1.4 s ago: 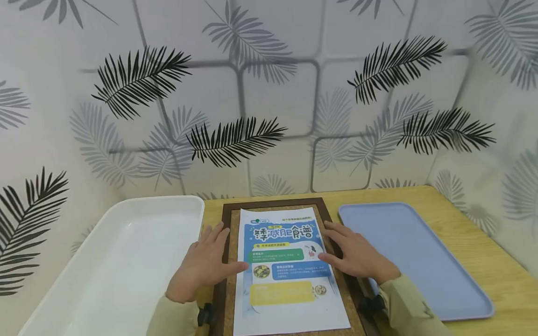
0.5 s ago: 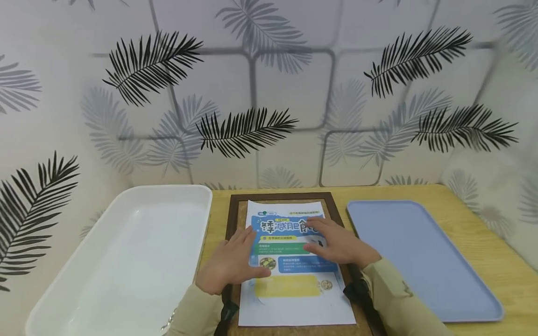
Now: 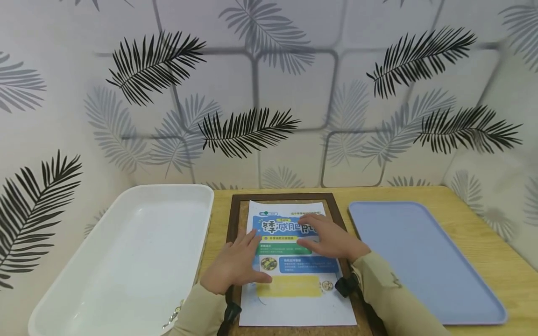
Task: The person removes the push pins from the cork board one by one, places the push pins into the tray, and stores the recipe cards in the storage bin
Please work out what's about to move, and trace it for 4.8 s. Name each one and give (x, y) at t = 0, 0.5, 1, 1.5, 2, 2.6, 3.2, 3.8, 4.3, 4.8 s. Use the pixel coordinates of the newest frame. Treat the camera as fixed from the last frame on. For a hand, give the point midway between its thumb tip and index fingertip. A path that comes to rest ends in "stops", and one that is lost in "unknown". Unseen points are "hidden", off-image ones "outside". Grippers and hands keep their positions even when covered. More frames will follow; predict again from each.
right hand: (297, 226) (286, 223) (278, 219) (271, 212) stops

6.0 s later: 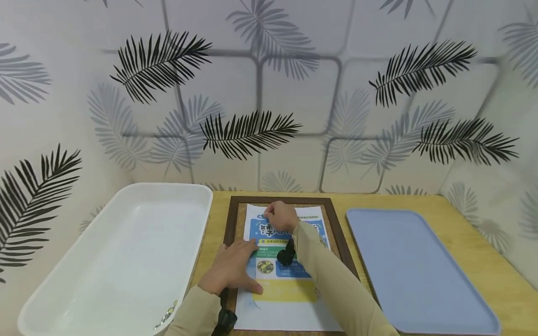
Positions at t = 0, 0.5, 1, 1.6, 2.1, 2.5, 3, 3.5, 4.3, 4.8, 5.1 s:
right hand: (267, 212) (267, 212) (267, 212) (267, 211) (270, 210) (276, 211) (287, 216) (302, 222) (349, 230) (361, 236) (363, 243)

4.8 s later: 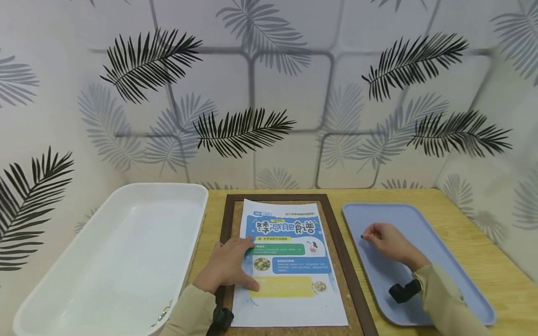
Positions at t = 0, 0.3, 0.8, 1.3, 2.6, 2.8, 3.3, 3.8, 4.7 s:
left hand: (260, 255) (260, 255) (260, 255) (260, 255) (260, 256) (260, 256) (252, 242) (253, 241) (250, 248)
right hand: (357, 231) (359, 238) (361, 238) (356, 236) (319, 238) (317, 239) (319, 235) (320, 233) (316, 241)

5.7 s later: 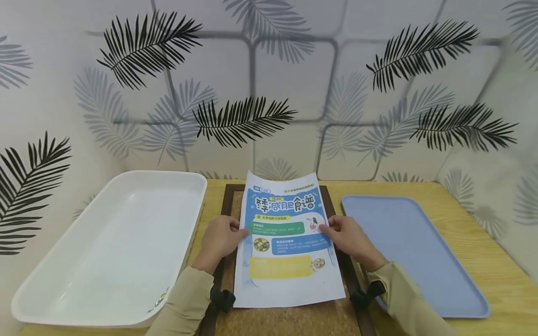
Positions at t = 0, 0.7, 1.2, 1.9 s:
colorful printed recipe sheet: (285, 237) (283, 230) (277, 230) (225, 222)
left hand: (249, 225) (244, 216) (235, 212) (183, 206)
right hand: (318, 223) (319, 219) (312, 218) (267, 212)

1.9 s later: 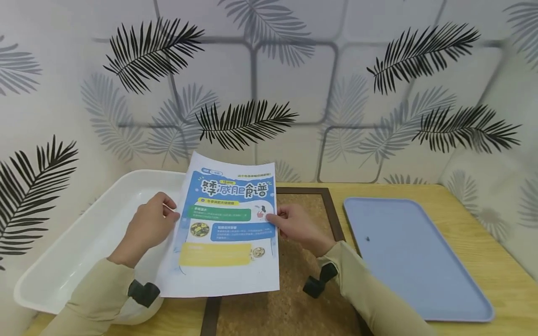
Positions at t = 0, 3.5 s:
colorful printed recipe sheet: (227, 223) (141, 246)
left hand: (186, 208) (125, 218)
right hand: (269, 214) (238, 220)

